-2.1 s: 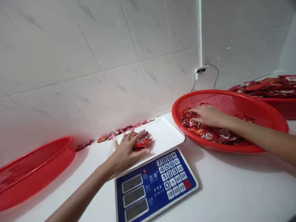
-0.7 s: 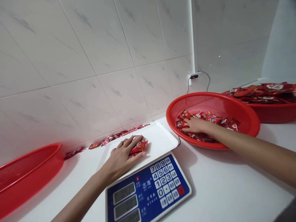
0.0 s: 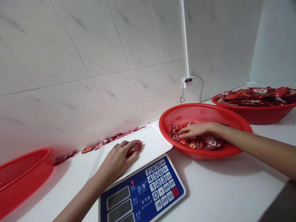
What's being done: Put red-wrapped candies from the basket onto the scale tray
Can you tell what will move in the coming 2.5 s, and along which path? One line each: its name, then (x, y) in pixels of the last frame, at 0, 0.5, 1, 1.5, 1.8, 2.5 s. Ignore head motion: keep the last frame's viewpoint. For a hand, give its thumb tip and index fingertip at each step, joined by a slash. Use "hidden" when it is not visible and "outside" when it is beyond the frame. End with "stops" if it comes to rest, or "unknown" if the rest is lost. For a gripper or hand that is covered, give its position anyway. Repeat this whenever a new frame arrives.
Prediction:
bunch of red-wrapped candies: (135, 147) (135, 148) (135, 147) (137, 148) (130, 142) (117, 155)
left hand: (137, 150)/(139, 142) (137, 150)/(139, 142) (138, 150)/(139, 142) (138, 151)/(140, 141) (131, 146)/(133, 136) (127, 146)/(125, 138)
right hand: (178, 138)/(178, 134) (189, 149)/(178, 134) stops

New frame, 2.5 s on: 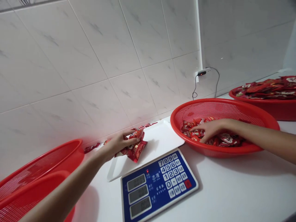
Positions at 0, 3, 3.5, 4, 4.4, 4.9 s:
bunch of red-wrapped candies: (133, 146) hidden outside stops
right hand: (201, 145)/(190, 129) (195, 135)/(183, 124) (198, 131)/(191, 133) (142, 131)/(141, 127) (148, 115)/(150, 117) (149, 124)/(143, 123)

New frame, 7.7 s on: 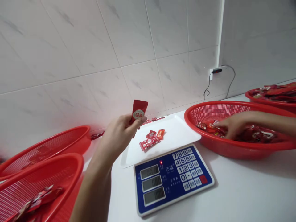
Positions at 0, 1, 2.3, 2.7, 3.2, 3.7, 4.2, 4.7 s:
dark red packet with round label: (139, 112) (148, 115) hidden hidden hidden hidden hidden hidden
long red and gold candy: hidden hidden hidden hidden hidden (203, 105) (152, 114) (160, 129)
red packet with gold flowers: hidden hidden hidden hidden hidden (200, 94) (164, 107) (180, 90)
left hand: (145, 116)/(133, 131) (155, 120)/(147, 130) unknown
right hand: (224, 137)/(210, 126) (220, 116)/(215, 112) (238, 134)/(222, 127) (240, 125)/(235, 121) (251, 134)/(227, 125) (201, 98)/(197, 93) (164, 107)/(165, 104) (182, 90)/(181, 83)

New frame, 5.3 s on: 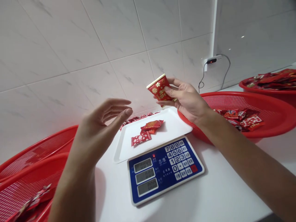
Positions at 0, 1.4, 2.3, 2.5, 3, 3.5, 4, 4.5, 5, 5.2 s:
dark red candy with white label: hidden hidden hidden hidden (146, 127) (157, 136) stops
small red candy with gold print: hidden hidden hidden (200, 95) (130, 106) (156, 94) (176, 95) (172, 102) (163, 122) (152, 106)
left hand: (133, 111)/(131, 105) (137, 119)/(138, 119) (140, 122)/(141, 121) (138, 121)/(139, 122) (130, 122)/(132, 122) (130, 121)/(132, 121) (133, 121)/(135, 122) (135, 123)/(135, 123) (137, 123)/(138, 125) (137, 124)/(138, 125)
right hand: (162, 87)/(160, 81) (221, 133)/(221, 136) (201, 109)/(210, 112) (194, 93)/(200, 99) (133, 104)/(138, 108) (155, 90)/(156, 97) (173, 92)/(174, 98) (167, 102)/(169, 107) (158, 121)/(163, 123) (152, 104)/(154, 108)

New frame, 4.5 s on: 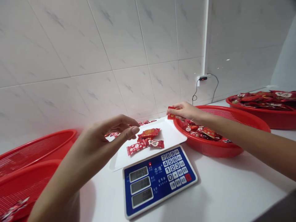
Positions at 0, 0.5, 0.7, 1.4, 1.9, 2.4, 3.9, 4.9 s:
small red candy with gold print: (171, 114) (162, 130) (154, 116) (174, 138) (174, 138) (174, 138) hidden hidden
small orange-red candy: hidden hidden (160, 111) (165, 107) (162, 112) (164, 125) (164, 136) (164, 136)
left hand: (140, 131)/(139, 131) (142, 131)/(141, 133) (142, 132)/(141, 133) (144, 131)/(143, 133) (147, 132)/(145, 133) (146, 133)/(144, 133) (143, 133)/(143, 132) (135, 132)/(137, 132)
right hand: (165, 112)/(167, 117) (156, 129)/(161, 132) (152, 114)/(153, 117) (167, 103)/(165, 105) (164, 107)/(161, 109) (164, 122)/(160, 126) (209, 141)/(200, 137) (166, 132)/(159, 128)

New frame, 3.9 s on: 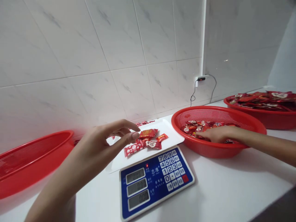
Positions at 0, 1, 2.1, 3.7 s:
left hand: (139, 134)/(139, 133) (131, 134)/(133, 134) (132, 135)/(134, 134) (143, 131)/(141, 123)
right hand: (206, 142)/(197, 138) (163, 133)/(156, 129) (165, 135)/(159, 135) unknown

